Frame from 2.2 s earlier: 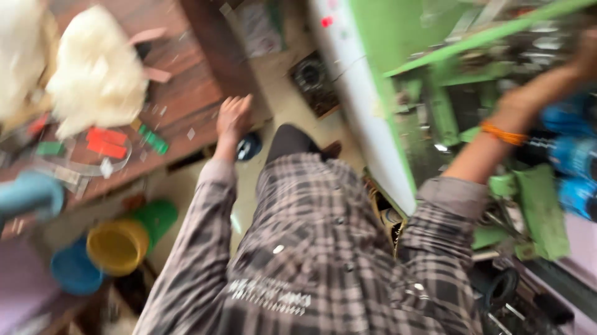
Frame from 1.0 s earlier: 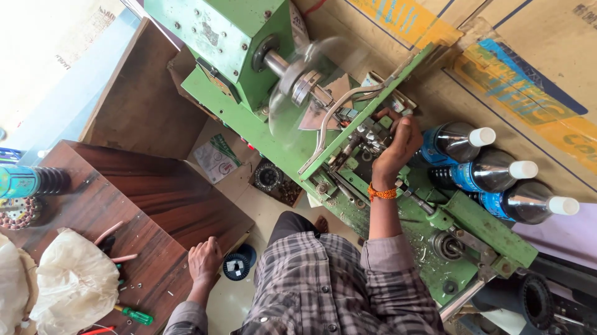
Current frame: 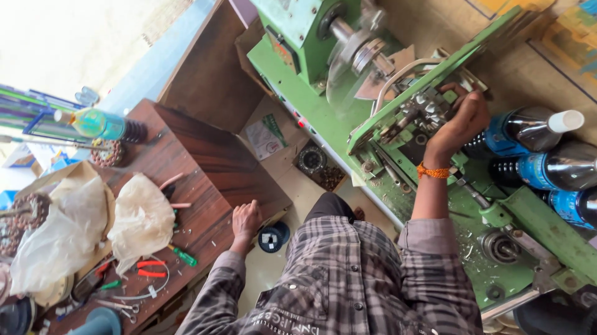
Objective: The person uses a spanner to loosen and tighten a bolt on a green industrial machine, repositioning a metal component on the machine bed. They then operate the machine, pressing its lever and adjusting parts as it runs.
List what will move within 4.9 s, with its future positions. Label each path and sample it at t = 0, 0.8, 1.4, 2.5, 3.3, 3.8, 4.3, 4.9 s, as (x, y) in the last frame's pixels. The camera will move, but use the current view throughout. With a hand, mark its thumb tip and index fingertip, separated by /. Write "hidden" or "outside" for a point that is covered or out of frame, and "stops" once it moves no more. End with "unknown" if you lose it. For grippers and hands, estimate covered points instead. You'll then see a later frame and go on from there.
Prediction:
steel machine lever handle: (510, 304) (510, 304) (510, 304) (510, 304) (518, 316) outside (578, 334) hidden
slotted motor stator with copper winding: (433, 108) (439, 100) (447, 105) (442, 131) (442, 131) (442, 131) (442, 131) (449, 130)
curved steel winding arm: hidden hidden hidden (393, 57) (355, 71) (336, 78) (330, 83) (339, 87)
left hand: (258, 202)/(257, 206) (258, 203)/(257, 201) (257, 206)/(258, 202) (309, 110)/(313, 105) (405, 77)/(419, 33) (337, 162)/(354, 141) (336, 166)/(352, 143) (342, 111)/(345, 101)
right hand: (473, 94)/(457, 108) (487, 84)/(464, 88) (492, 95)/(475, 88) outside outside outside (567, 189)/(584, 185) (444, 120)/(448, 103)

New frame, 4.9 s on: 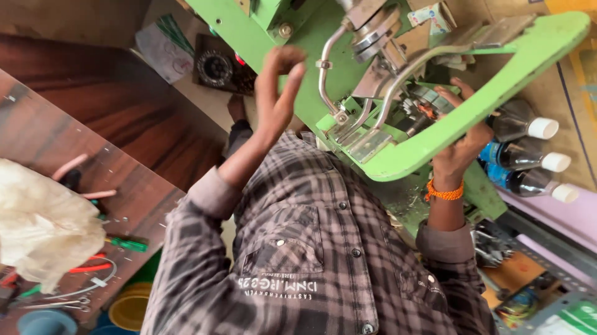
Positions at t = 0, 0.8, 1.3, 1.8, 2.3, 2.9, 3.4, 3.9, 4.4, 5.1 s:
slotted motor stator with copper winding: (429, 107) (436, 110) (452, 102) (455, 98) (465, 98) (457, 100) (434, 93) (427, 94) (425, 100) (425, 100)
curved steel winding arm: (325, 64) (325, 64) (342, 56) (341, 53) (336, 56) (322, 64) stops
left hand: (316, 78)/(319, 65) (326, 94)/(326, 83) (355, 143)/(359, 135) (361, 142)/(384, 120) (359, 150)/(374, 132) (349, 135)/(372, 119) (292, 61)/(322, 69) (296, 49)/(333, 63) (267, 53)/(288, 73) (323, 129)/(335, 128)
right hand: (438, 114)/(443, 89) (443, 111)/(448, 92) (460, 107)/(467, 87) (459, 99)/(472, 77) (488, 103)/(493, 78) (484, 101)/(480, 79) (454, 104)/(461, 74) (455, 97)/(463, 69) (456, 250)/(439, 260) (480, 241)/(477, 236)

